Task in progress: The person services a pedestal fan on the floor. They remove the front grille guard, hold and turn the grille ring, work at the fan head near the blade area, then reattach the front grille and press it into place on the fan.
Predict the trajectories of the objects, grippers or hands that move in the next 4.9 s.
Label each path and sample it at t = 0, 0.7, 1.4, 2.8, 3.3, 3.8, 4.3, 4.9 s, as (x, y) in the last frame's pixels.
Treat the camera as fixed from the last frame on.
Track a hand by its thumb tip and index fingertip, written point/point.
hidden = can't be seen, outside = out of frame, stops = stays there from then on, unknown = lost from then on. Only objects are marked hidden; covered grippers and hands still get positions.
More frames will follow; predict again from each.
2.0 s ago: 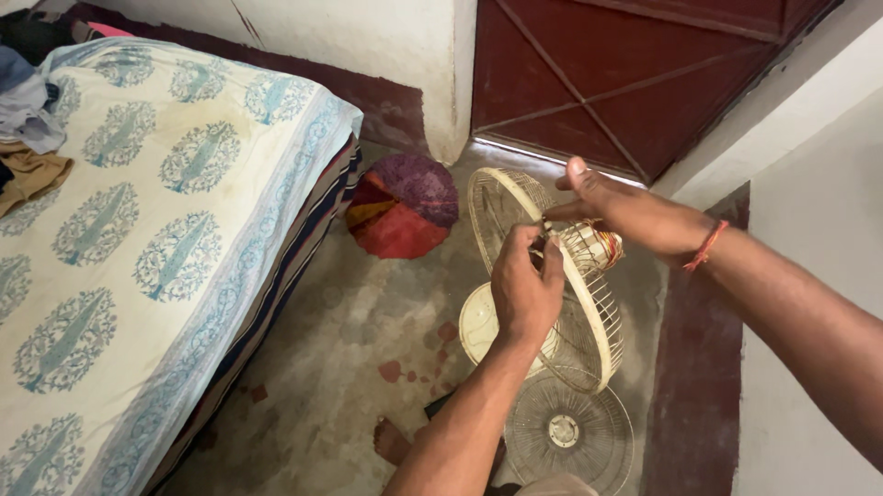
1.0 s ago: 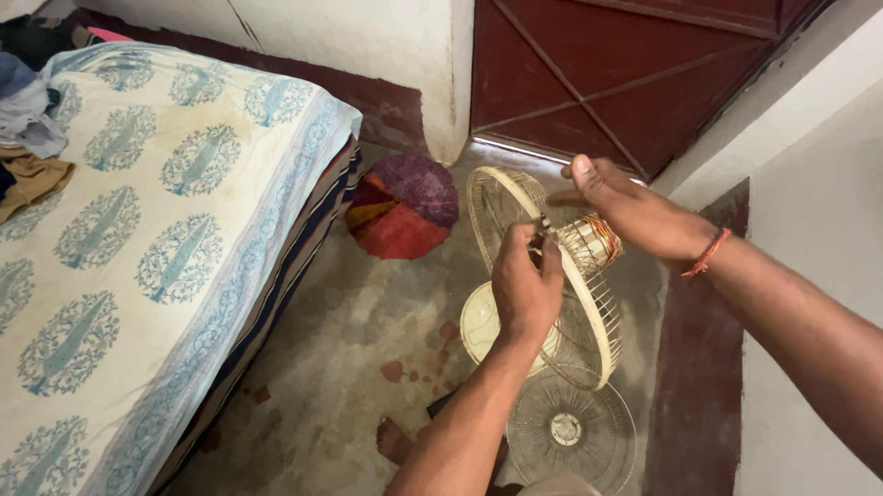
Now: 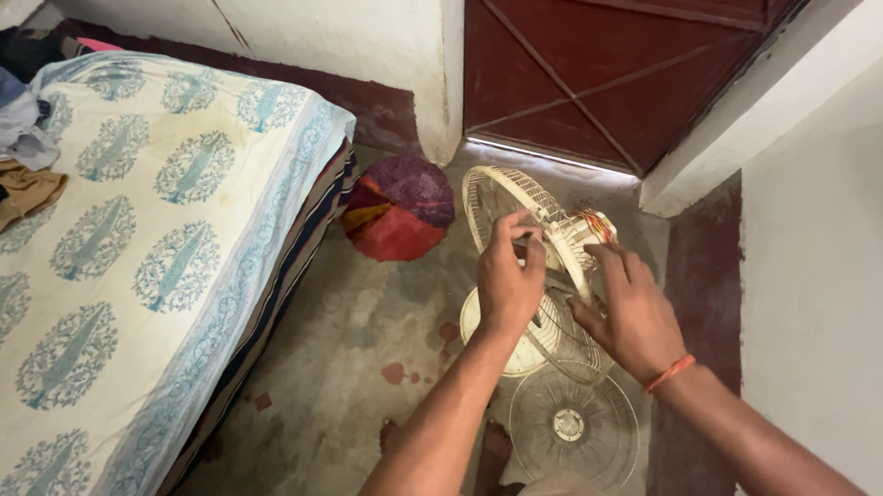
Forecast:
left hand: (536, 239)/(526, 213) (535, 248)/(527, 207) (493, 244)/(491, 219) (407, 254)/(526, 298) (413, 348)/(532, 417) (489, 376)/(596, 462) (703, 456)/outside (653, 462)/(681, 484)
right hand: (574, 305)/(595, 246) (594, 337)/(606, 299) (591, 339)/(611, 299) outside/(600, 383) outside outside outside outside

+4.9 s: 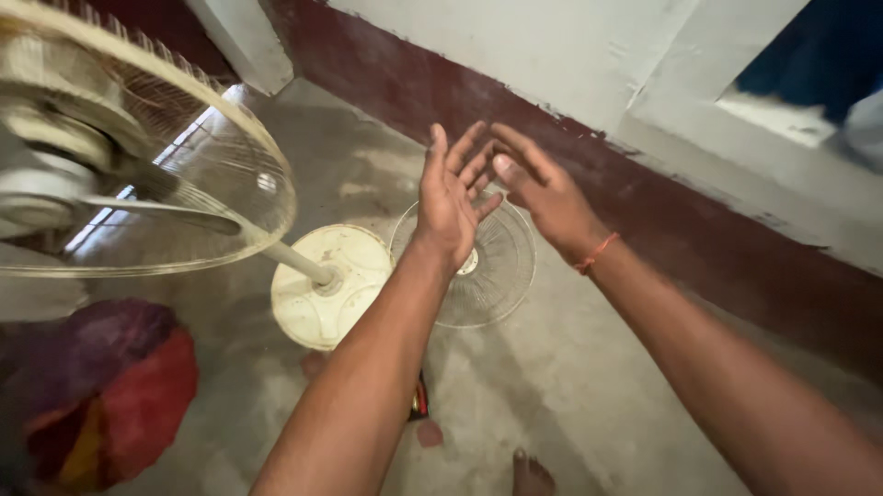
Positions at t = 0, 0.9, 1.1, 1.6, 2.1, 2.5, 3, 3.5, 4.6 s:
round wire front fan grille: (469, 259) (469, 259) (469, 259) (469, 259) (460, 261) (454, 241) (485, 272) (438, 279) (30, 293)
left hand: (431, 133)/(479, 124) (432, 266)/(437, 256) (465, 291)/(452, 271) (434, 346)/(435, 325) (429, 320)/(428, 317) (431, 245)/(437, 239) (432, 215)/(432, 201) (341, 260)/(349, 247) outside
right hand: (503, 165)/(497, 132) (468, 282)/(473, 257) (462, 288)/(463, 259) (479, 339)/(468, 314) (456, 319)/(456, 291) (457, 263)/(461, 251) (483, 207)/(485, 209) (448, 206)/(468, 202) outside

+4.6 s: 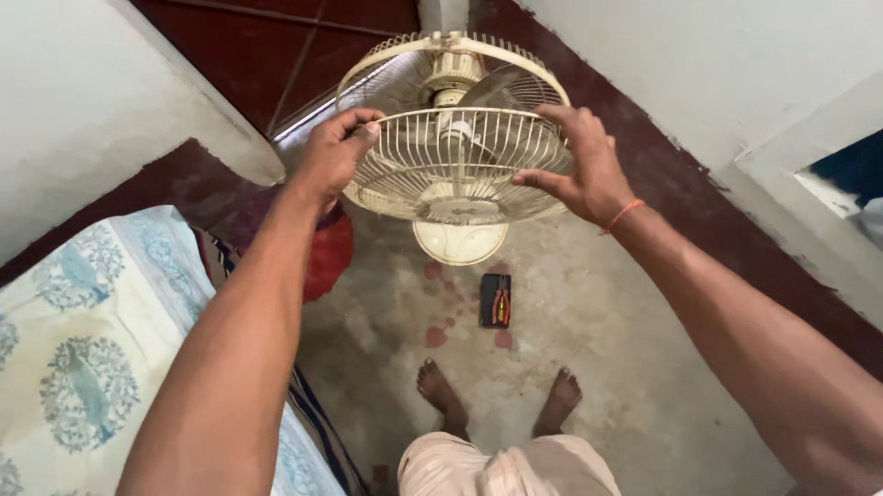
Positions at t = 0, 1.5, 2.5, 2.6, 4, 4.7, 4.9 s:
round wire front fan grille: (459, 172) (418, 117) (438, 151) (440, 160) (439, 145) (435, 132) (435, 127)
left hand: (379, 127)/(387, 122) (341, 162)/(367, 174) (345, 163)/(373, 174) (346, 164)/(372, 170) (348, 152)/(373, 163) (340, 149)/(366, 158) (339, 146)/(365, 156)
right hand: (516, 186)/(540, 112) (493, 174)/(530, 117) (601, 172)/(583, 182) (602, 175)/(578, 186) (594, 158)/(576, 177) (590, 148)/(570, 155) (592, 145)/(570, 154)

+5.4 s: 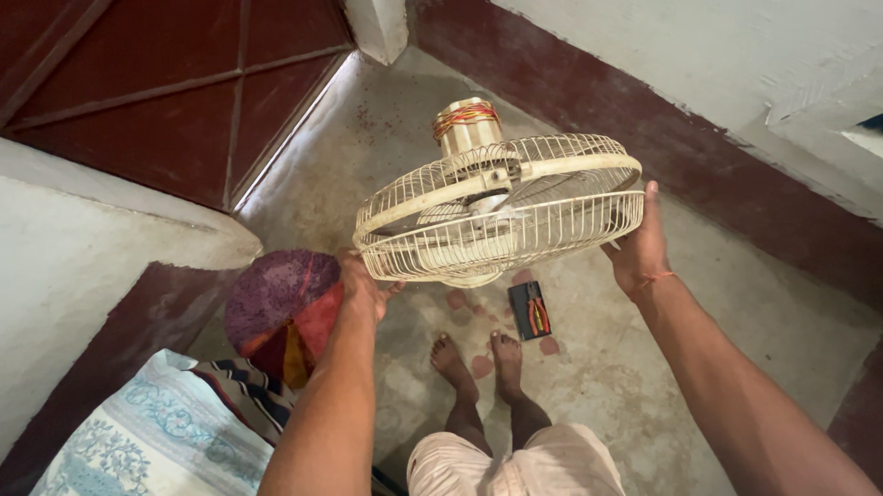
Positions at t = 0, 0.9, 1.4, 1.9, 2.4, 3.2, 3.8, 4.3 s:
round wire front fan grille: (502, 241) (500, 228) stops
left hand: (348, 246)/(381, 247) (345, 248)/(380, 244) (345, 248)/(375, 246) (351, 241)/(379, 239) (347, 238)/(379, 236) (340, 240)/(369, 233) (371, 221)/(347, 212) (410, 241)/(348, 215)
right hand: (656, 187)/(615, 186) (639, 185)/(617, 181) (634, 183)/(616, 172) (639, 179)/(626, 175) (652, 176)/(630, 167) (647, 177)/(634, 159) (612, 190)/(632, 146) (575, 212)/(622, 150)

